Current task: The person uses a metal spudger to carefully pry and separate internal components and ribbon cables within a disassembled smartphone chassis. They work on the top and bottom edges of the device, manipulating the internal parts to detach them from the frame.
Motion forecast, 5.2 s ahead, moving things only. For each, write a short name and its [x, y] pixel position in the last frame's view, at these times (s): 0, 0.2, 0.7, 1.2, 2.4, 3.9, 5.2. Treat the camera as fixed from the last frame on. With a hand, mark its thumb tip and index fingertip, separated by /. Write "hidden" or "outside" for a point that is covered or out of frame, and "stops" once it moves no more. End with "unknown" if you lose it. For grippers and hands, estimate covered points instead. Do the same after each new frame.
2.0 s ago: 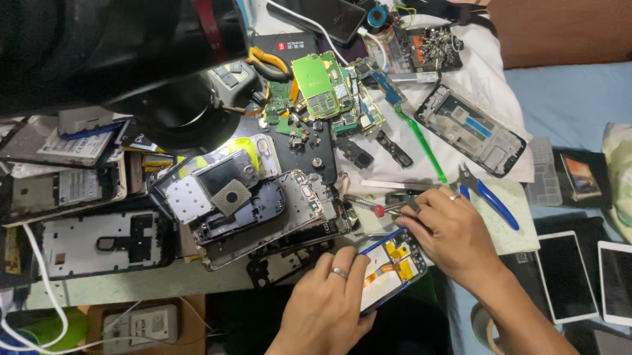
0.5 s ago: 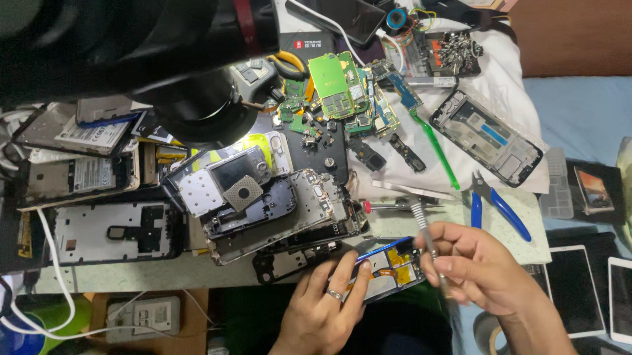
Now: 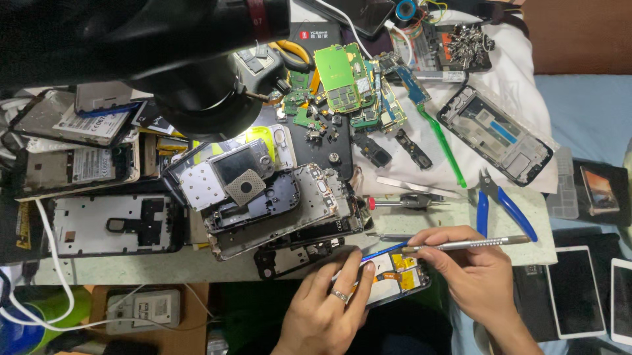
metal spudger with ribbed handle: [464, 245] [464, 249] [459, 252] [459, 252] [459, 280] [476, 273] [471, 270]
right hand: [428, 253]/[430, 243] [425, 253]/[428, 245] [420, 255]/[423, 248] [421, 254]/[424, 248] [419, 269]/[423, 261] [434, 262]/[439, 256] [428, 260]/[435, 254]

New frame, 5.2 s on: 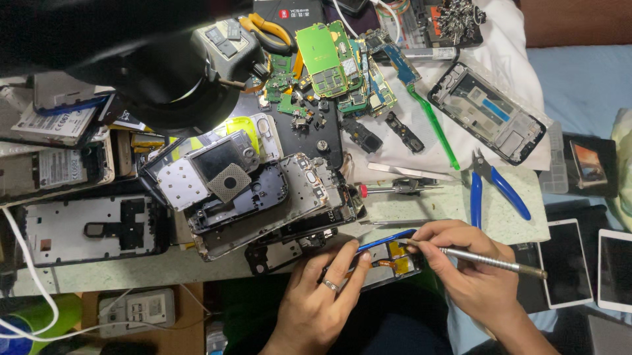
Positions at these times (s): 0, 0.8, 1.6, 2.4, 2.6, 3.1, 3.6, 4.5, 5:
metal spudger with ribbed handle: [470, 256] [466, 262] [470, 239] [465, 262] [460, 269] [465, 259] [463, 258] [466, 255] [454, 265]
left hand: [354, 285]/[364, 255] [354, 295]/[363, 253] [356, 284]/[365, 255] [355, 299]/[365, 255] [357, 305]/[364, 256] stops
right hand: [425, 248]/[432, 242] [419, 254]/[427, 244] [424, 247]/[420, 234] [419, 252]/[423, 242] [416, 256]/[424, 248] [420, 253]/[424, 245] [414, 254]/[417, 244] [415, 253]/[416, 242] [409, 254]/[408, 245]

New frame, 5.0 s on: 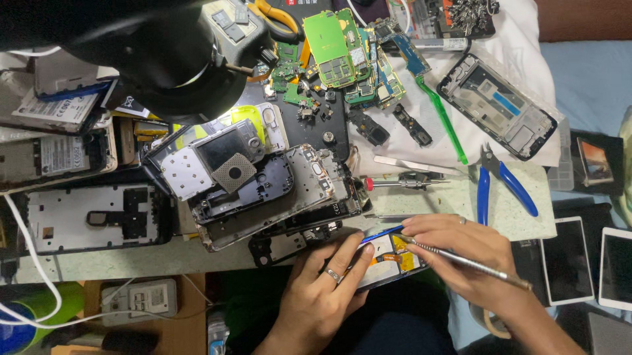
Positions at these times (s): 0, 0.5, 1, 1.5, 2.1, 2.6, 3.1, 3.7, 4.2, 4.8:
metal spudger with ribbed handle: [462, 260] [466, 263] [466, 256] [465, 258] [469, 254] [462, 257] [470, 251] [471, 251] [466, 251] [465, 254]

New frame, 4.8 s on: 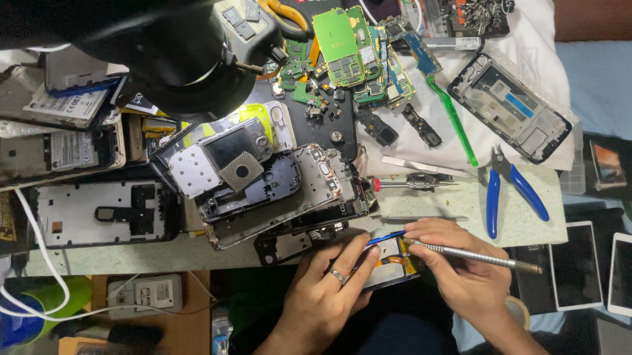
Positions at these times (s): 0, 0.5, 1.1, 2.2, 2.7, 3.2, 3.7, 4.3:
metal spudger with ribbed handle: [471, 255] [424, 226] [396, 227] [358, 89] [308, 56] [299, 52] [424, 140] [393, 225]
right hand: [416, 248]/[420, 238] [428, 221]/[411, 211] [405, 234]/[399, 226] [357, 126]/[352, 120] [306, 87]/[305, 73] [305, 82]/[309, 69] [400, 154]/[401, 151] [397, 239]/[396, 233]

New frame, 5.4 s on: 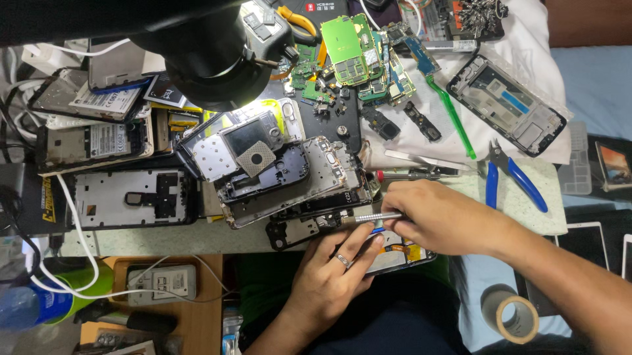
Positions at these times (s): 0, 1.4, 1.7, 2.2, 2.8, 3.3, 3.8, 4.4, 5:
metal spudger with ribbed handle: [375, 217] [459, 245] [460, 243] [433, 271] [459, 221] [393, 226] [443, 213] [461, 237] [457, 237]
right hand: [392, 229]/[391, 216] [427, 242]/[427, 229] [427, 238]/[428, 225] [408, 256]/[420, 240] [437, 216]/[428, 213] [405, 234]/[394, 221] [432, 226]/[416, 216] [425, 243]/[425, 228] [421, 242]/[421, 227]

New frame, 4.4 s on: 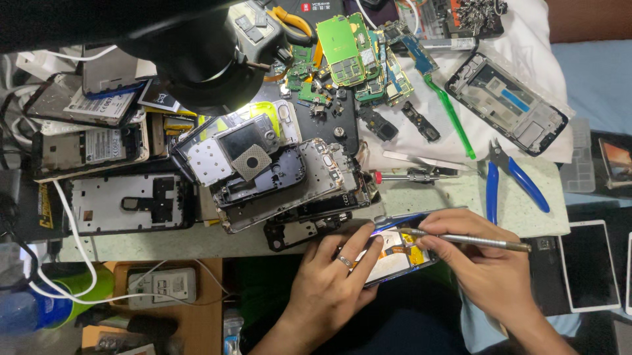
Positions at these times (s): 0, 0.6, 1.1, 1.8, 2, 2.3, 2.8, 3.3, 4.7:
metal spudger with ribbed handle: [464, 240] [460, 239] [453, 263] [455, 252] [442, 272] [431, 288] [438, 284] [444, 280] [460, 262]
left hand: [370, 287]/[378, 239] [369, 287]/[377, 240] [369, 286]/[376, 239] [368, 288]/[377, 240] [367, 286]/[377, 239] [368, 287]/[377, 240] [373, 289]/[377, 242] [378, 284]/[381, 253] [372, 246]/[385, 221]
right hand: [428, 245]/[427, 230] [423, 244]/[423, 229] [420, 252]/[423, 239] [417, 248]/[418, 234] [411, 258]/[416, 243] [412, 268]/[410, 258] [414, 267]/[416, 252] [415, 264]/[418, 250] [429, 254]/[429, 245]

